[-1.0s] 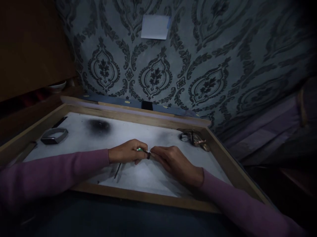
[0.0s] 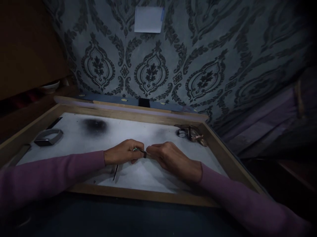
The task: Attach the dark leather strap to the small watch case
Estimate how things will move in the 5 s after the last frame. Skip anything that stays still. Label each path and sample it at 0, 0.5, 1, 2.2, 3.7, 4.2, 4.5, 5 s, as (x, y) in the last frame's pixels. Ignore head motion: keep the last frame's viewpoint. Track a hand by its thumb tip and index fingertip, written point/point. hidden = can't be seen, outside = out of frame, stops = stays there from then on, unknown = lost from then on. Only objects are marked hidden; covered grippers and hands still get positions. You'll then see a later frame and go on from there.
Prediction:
thin metal hand tool: (149, 153) (149, 153) (150, 151) (150, 150) (151, 149) (150, 148) stops
left hand: (145, 155)/(142, 160) (146, 155)/(143, 159) (147, 154)/(142, 157) (145, 157)/(142, 157) (142, 160)/(142, 156) (146, 156)/(141, 157) (145, 156)/(142, 157) (143, 161)/(138, 156)
right hand: (157, 154)/(156, 161) (156, 154)/(155, 160) (152, 151)/(155, 158) (151, 150)/(151, 156) (151, 149)/(150, 155) (149, 148)/(152, 156) (145, 151)/(148, 153) (146, 147)/(148, 151)

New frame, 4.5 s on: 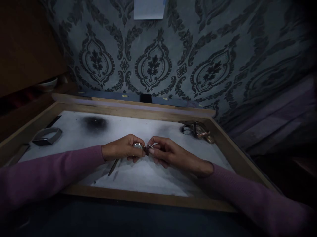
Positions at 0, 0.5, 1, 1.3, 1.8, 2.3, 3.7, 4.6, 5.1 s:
left hand: (147, 156)/(144, 157) (145, 161)/(140, 155) (145, 157)/(140, 157) (144, 156)/(140, 157) (143, 155)/(139, 156) (143, 155)/(139, 156) (146, 155)/(137, 156) (148, 154)/(139, 154) (151, 152)/(143, 153)

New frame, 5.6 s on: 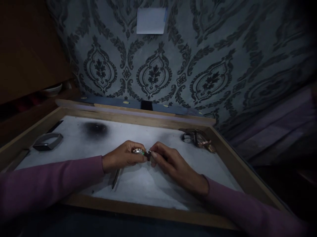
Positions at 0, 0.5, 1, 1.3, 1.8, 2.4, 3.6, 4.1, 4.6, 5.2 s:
right hand: (151, 153)/(151, 159) (152, 153)/(147, 156) (152, 153)/(147, 158) (152, 153)/(149, 159) (152, 154)/(149, 160) (153, 156)/(149, 162) (153, 154)/(147, 158) (153, 156)/(149, 162) (154, 157)/(149, 164) (156, 158)/(149, 165)

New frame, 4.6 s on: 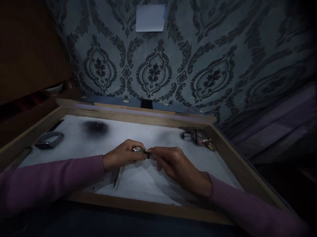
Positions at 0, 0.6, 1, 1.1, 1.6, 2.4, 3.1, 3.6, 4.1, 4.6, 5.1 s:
right hand: (153, 155)/(149, 162) (155, 156)/(149, 162) (162, 161)/(153, 165) (161, 160)/(152, 165) (155, 152)/(150, 154) (154, 153)/(149, 155) (153, 152)/(149, 157) (154, 152)/(149, 157) (155, 152)/(149, 156) (154, 152)/(151, 158) (156, 154)/(149, 159)

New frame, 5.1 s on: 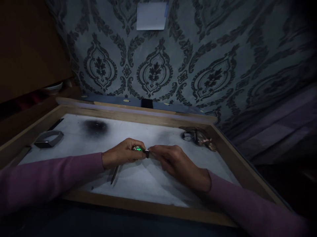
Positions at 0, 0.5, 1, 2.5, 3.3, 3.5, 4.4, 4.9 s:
right hand: (156, 153)/(149, 159) (161, 157)/(158, 166) (154, 153)/(150, 159) (154, 153)/(149, 157) stops

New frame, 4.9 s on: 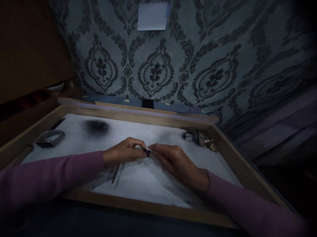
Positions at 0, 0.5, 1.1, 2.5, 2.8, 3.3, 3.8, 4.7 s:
right hand: (153, 151)/(149, 157) (155, 153)/(150, 160) (158, 154)/(152, 162) (154, 154)/(149, 158) (153, 151)/(148, 154) (154, 147)/(149, 148) (151, 151)/(146, 153) (150, 151)/(146, 156)

